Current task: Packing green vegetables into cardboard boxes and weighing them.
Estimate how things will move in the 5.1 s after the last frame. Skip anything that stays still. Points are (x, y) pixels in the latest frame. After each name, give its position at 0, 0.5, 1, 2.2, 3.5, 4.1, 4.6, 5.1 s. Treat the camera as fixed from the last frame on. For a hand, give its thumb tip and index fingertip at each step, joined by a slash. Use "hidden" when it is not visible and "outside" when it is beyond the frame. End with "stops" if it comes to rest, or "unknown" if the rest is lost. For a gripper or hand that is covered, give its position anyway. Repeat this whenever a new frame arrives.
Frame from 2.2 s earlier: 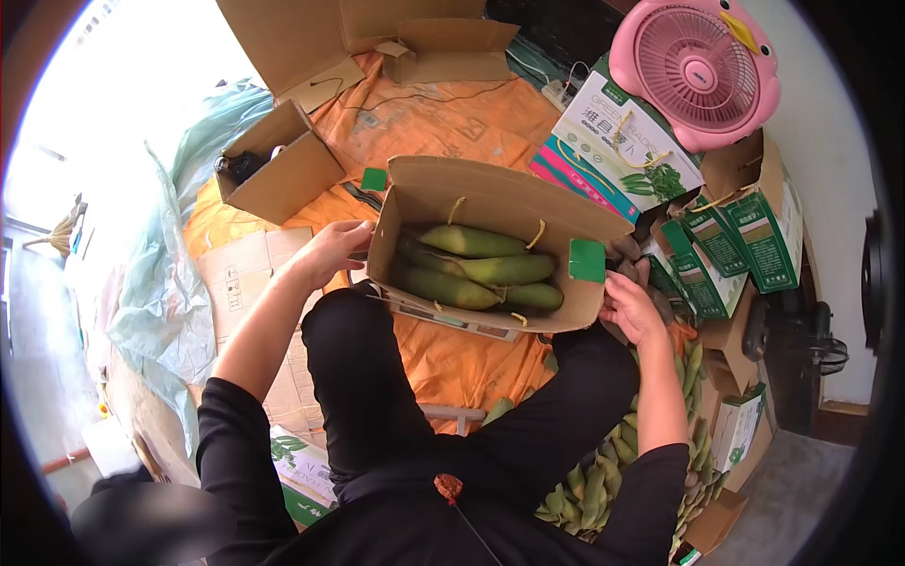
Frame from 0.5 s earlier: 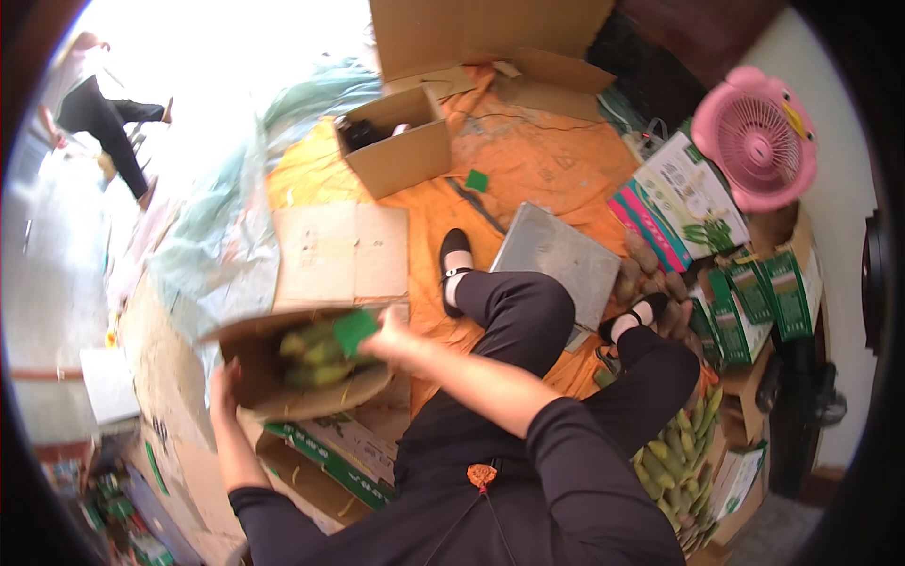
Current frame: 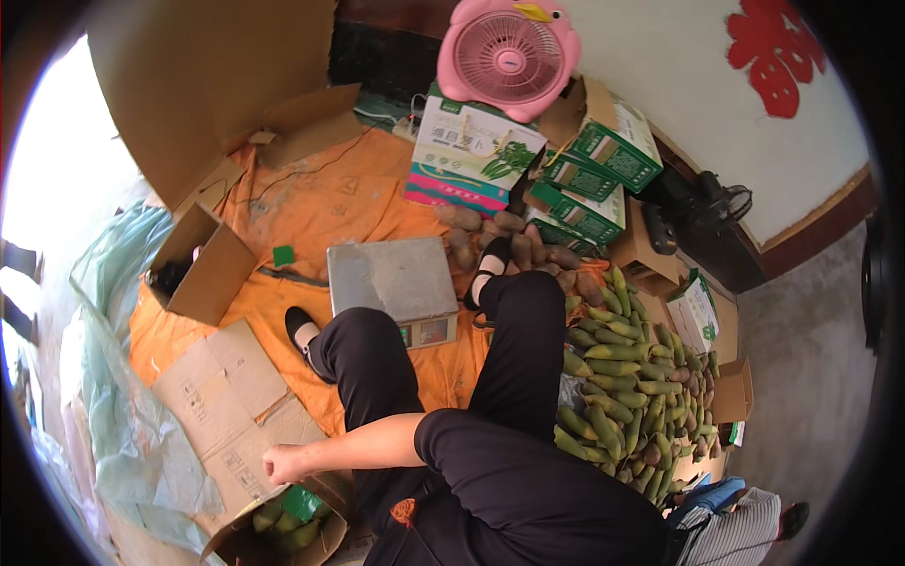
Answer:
cardboard box packed with green radishes: (280, 526) (321, 506) stops
green and white cardboard box with yellow handles: (605, 134) (605, 134) (605, 134) (617, 150) (495, 179) (411, 244) (399, 243) (404, 254)
left hand: (223, 527)/(222, 522) (174, 462)/(171, 454) (352, 292)/(356, 274) (376, 303)/(378, 294) (368, 300)/(368, 286) (312, 303)/(314, 279) (347, 303)/(339, 265) (342, 281)/(342, 253)
right hand: (281, 485)/(280, 482) (338, 256)/(330, 252) (529, 195)/(531, 189) (636, 188)/(636, 191) (522, 154)/(530, 159) (444, 296)/(422, 255) (462, 273)/(462, 278) (513, 265)/(505, 252)

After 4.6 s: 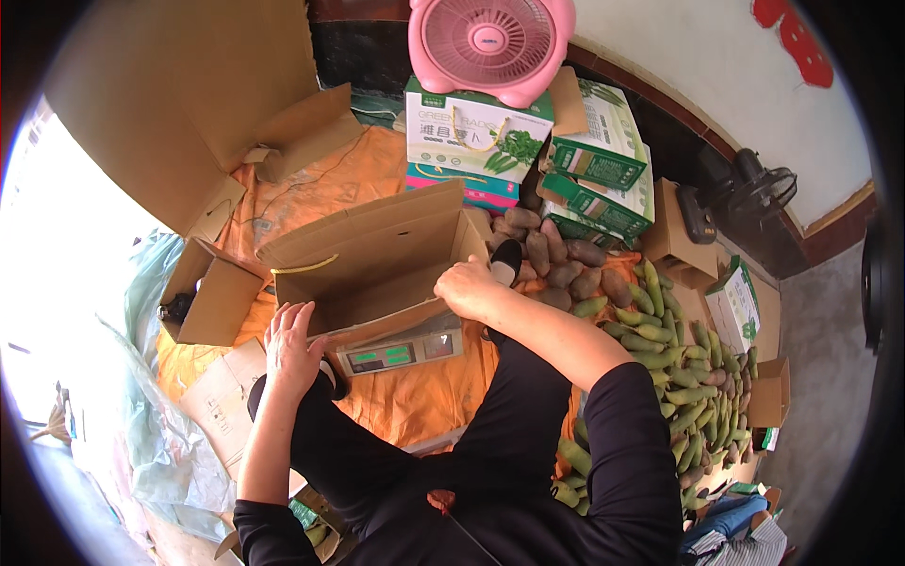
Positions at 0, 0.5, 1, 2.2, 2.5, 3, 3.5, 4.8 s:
green radish with a thin root: hidden hidden hidden (503, 399) (526, 375) (576, 317) (344, 270) (388, 294)
left hand: (322, 341)/(310, 304) (316, 319)/(313, 290) (322, 327)/(325, 304) (358, 344)/(360, 334) (362, 343)/(364, 335) (370, 341)/(371, 335) (369, 341)/(371, 338) (370, 338)/(373, 330)
right hand: (451, 296)/(453, 300) (499, 294)/(492, 277) (530, 367)/(528, 362) (500, 416)/(515, 399) (505, 416)/(513, 407) (568, 332)/(584, 307) (369, 301)/(361, 253) (537, 389)/(538, 383)

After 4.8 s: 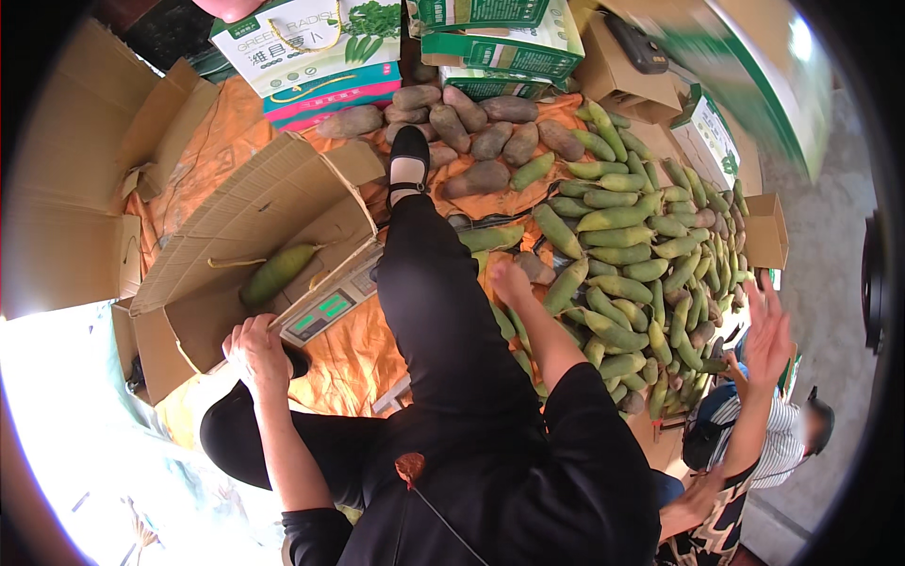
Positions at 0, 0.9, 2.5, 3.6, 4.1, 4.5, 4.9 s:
thick green radish: (491, 238) (491, 238) (491, 238) (491, 238) (453, 223) (463, 148) (326, 117)
left hand: (273, 330)/(271, 320) (270, 340)/(270, 330) (274, 342)/(271, 335) (265, 354)/(263, 341) (268, 346)/(268, 334) (275, 335)/(274, 328) (276, 331)/(275, 326)
right hand: (494, 281)/(494, 273) (457, 275)/(452, 260) (227, 350)/(200, 322) (456, 254)/(446, 242) (464, 230)/(462, 215) (468, 164)/(491, 124) (339, 144)/(374, 12)

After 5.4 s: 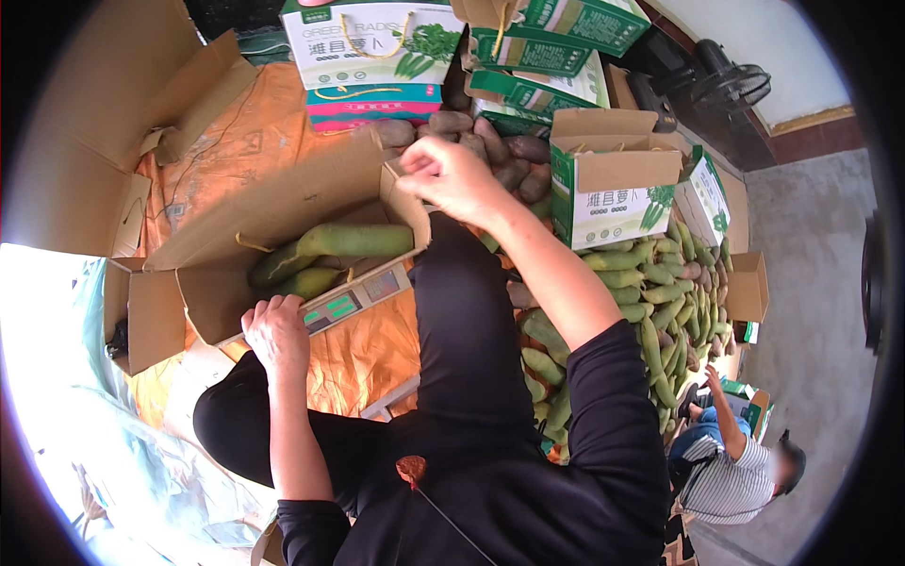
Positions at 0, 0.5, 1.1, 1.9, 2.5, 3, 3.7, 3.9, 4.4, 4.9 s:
thick green radish: (353, 241) (353, 241) (353, 241) (353, 241) (353, 241) (353, 241) (337, 235) (326, 234) (340, 228) (340, 228)
long curved green radish: (540, 260) (540, 260) (532, 262) (528, 263) (400, 194) (279, 262) (279, 262) (279, 262) (267, 270) (276, 281)
right hand: (400, 185)/(406, 168) (533, 269)/(541, 263) (537, 303)/(559, 285) (539, 279)/(538, 286) (481, 216)/(474, 187) (289, 221)/(303, 225) (367, 251)/(361, 224) (355, 237)/(346, 216) (280, 269)/(275, 265) (288, 292)/(266, 278)

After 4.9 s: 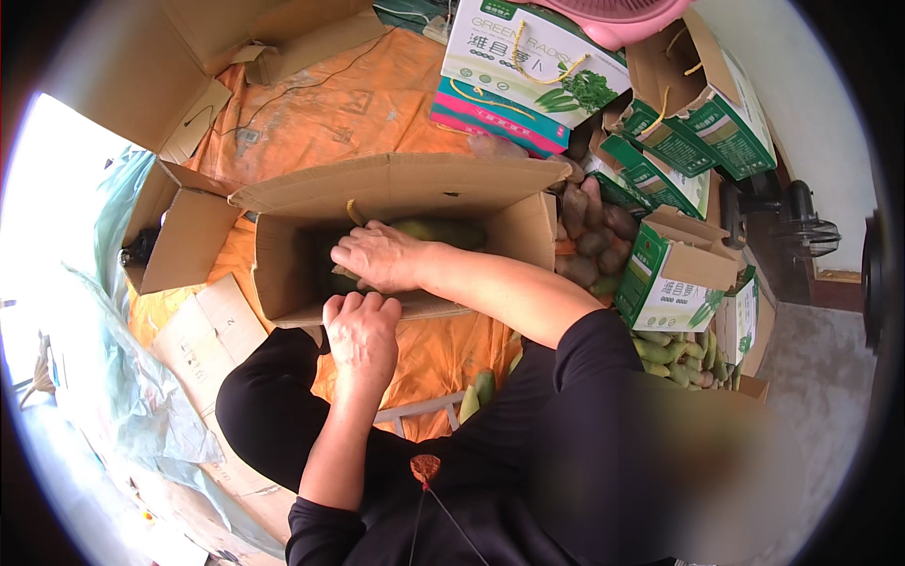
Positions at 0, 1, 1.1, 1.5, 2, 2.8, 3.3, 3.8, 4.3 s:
long curved green radish: (361, 272) (416, 266) stops
plump green radish: hidden (590, 383) (590, 383) (590, 383) (576, 378) (656, 249) (444, 233) (358, 231) (358, 231)
left hand: (385, 320)/(390, 318) (377, 311)/(378, 305) (377, 311)/(380, 303) (371, 311)/(376, 302) (378, 314)/(381, 305) (381, 311)/(383, 309) (382, 312)/(385, 308) (374, 312)/(378, 297) (344, 323)/(348, 280)
right hand: (363, 284)/(345, 260) (596, 260)/(593, 242) (597, 296)/(599, 282) (551, 396)/(564, 376) (553, 390)/(569, 370) (641, 318)/(692, 220) (366, 276)/(359, 207) (581, 355)/(589, 346) (553, 440)/(557, 423)

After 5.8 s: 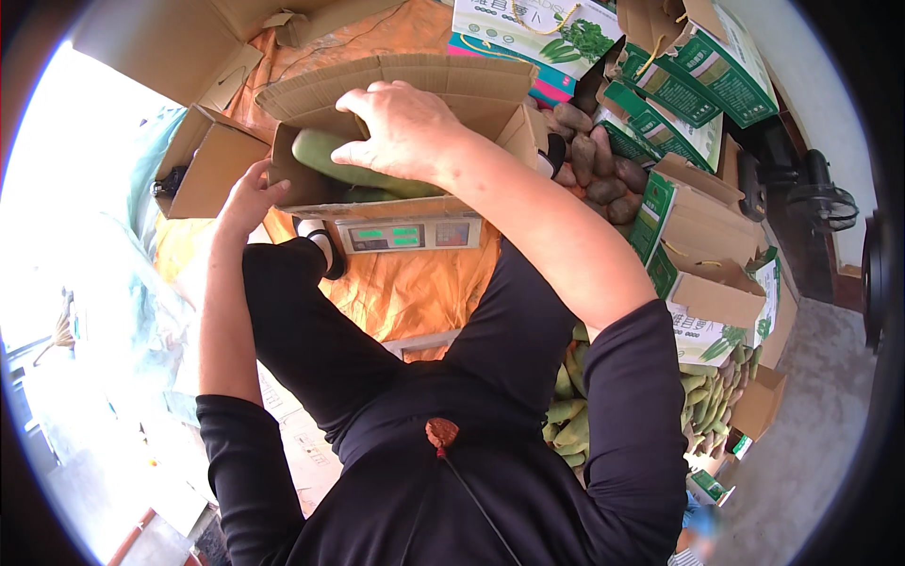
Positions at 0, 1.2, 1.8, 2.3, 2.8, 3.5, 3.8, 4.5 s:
smooth pale green radish: hidden hidden (581, 349) (629, 261) (511, 133) hidden hidden hidden
left hand: (287, 183)/(272, 162) (264, 178)/(250, 164) (272, 183)/(258, 167) (278, 182)/(266, 161) (277, 184)/(264, 163) (270, 174)/(258, 156) stops
right hand: (342, 150)/(353, 113) (584, 366)/(589, 353) (573, 361)/(591, 342) (630, 270)/(646, 255) (550, 156)/(559, 108) (557, 312)/(561, 306) (521, 354)/(525, 347) (546, 367)/(563, 352)

